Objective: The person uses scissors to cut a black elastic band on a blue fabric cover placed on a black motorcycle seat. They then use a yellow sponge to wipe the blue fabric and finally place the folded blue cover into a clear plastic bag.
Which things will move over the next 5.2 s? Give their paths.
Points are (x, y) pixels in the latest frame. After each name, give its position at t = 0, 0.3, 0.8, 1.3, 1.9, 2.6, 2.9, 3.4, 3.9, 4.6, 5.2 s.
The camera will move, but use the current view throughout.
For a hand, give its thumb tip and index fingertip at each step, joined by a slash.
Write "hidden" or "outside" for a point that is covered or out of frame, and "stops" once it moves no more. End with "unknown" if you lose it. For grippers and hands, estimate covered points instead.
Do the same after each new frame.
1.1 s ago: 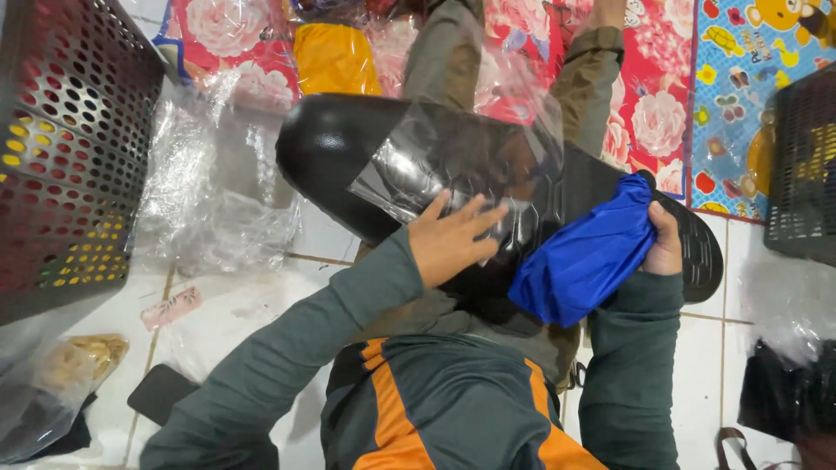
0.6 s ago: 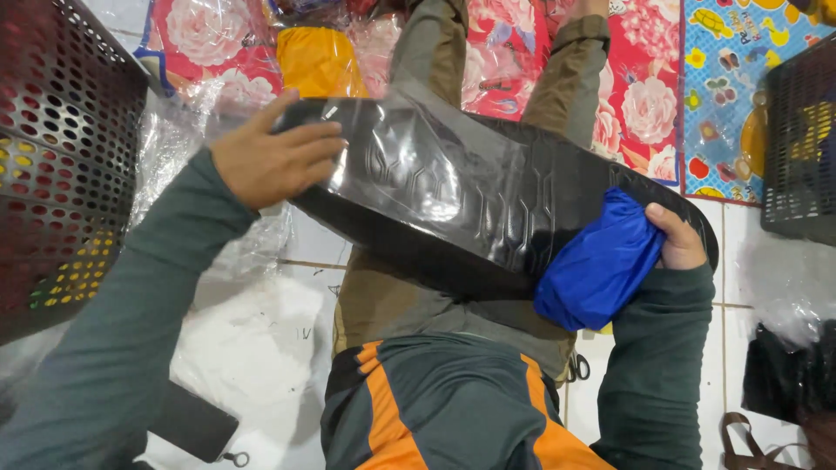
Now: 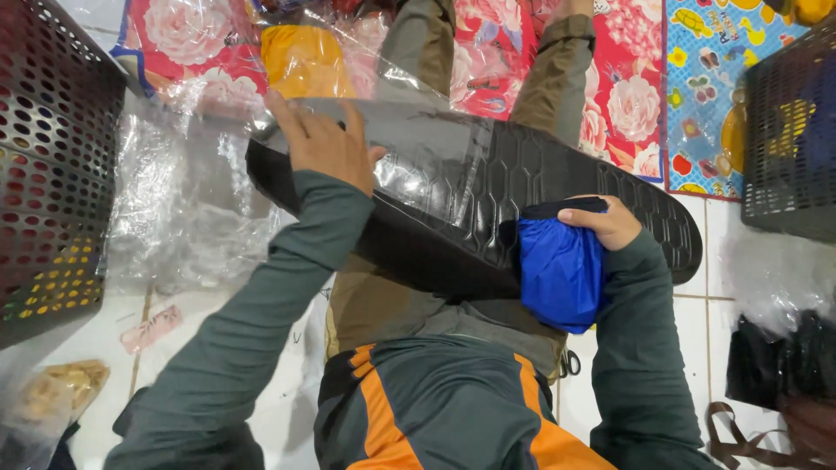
blue fabric cover: (560, 266) (557, 268) (564, 266) (564, 264) (562, 266) (562, 265) (560, 264) (558, 265) (465, 272) (450, 257) (450, 244)
left hand: (384, 147)/(333, 98) (487, 236)/(482, 202) (477, 241)/(479, 240) (447, 287)/(430, 233) (424, 214)/(419, 210) (420, 240)/(414, 234) (413, 246)/(404, 246) (404, 228)/(395, 225) (414, 222)/(413, 217) (434, 244)/(431, 241) (441, 241)/(437, 238)
right hand: (569, 217)/(563, 213) (560, 219)/(562, 208) (567, 218)/(568, 210) (571, 213)/(571, 203) (572, 216)/(571, 208) (568, 215)/(569, 207) (567, 214)/(568, 205) (564, 214)/(565, 205) (448, 216)/(455, 202) (437, 202)/(454, 190) (465, 216)/(473, 217)

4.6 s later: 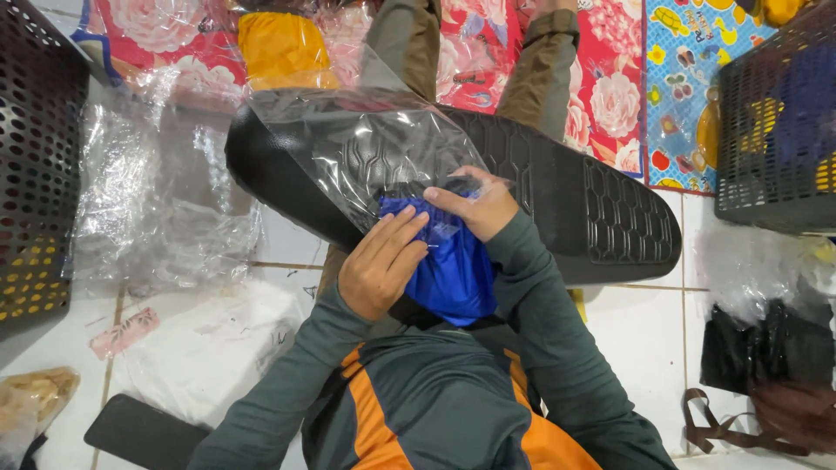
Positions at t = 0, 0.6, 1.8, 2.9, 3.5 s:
blue fabric cover: (441, 256) (443, 243) (409, 192) (361, 129) (359, 117)
clear plastic bag: (376, 150) (372, 151) (376, 161) (352, 133) (355, 135)
left hand: (426, 244)/(424, 240) (435, 242)/(431, 238) (443, 236)/(452, 197) (446, 236)/(459, 195) (433, 236)/(442, 197)
right hand: (428, 199)/(445, 186) (457, 214)/(465, 215) (439, 215)/(454, 179) (406, 193)/(390, 161) (449, 242)/(438, 215)

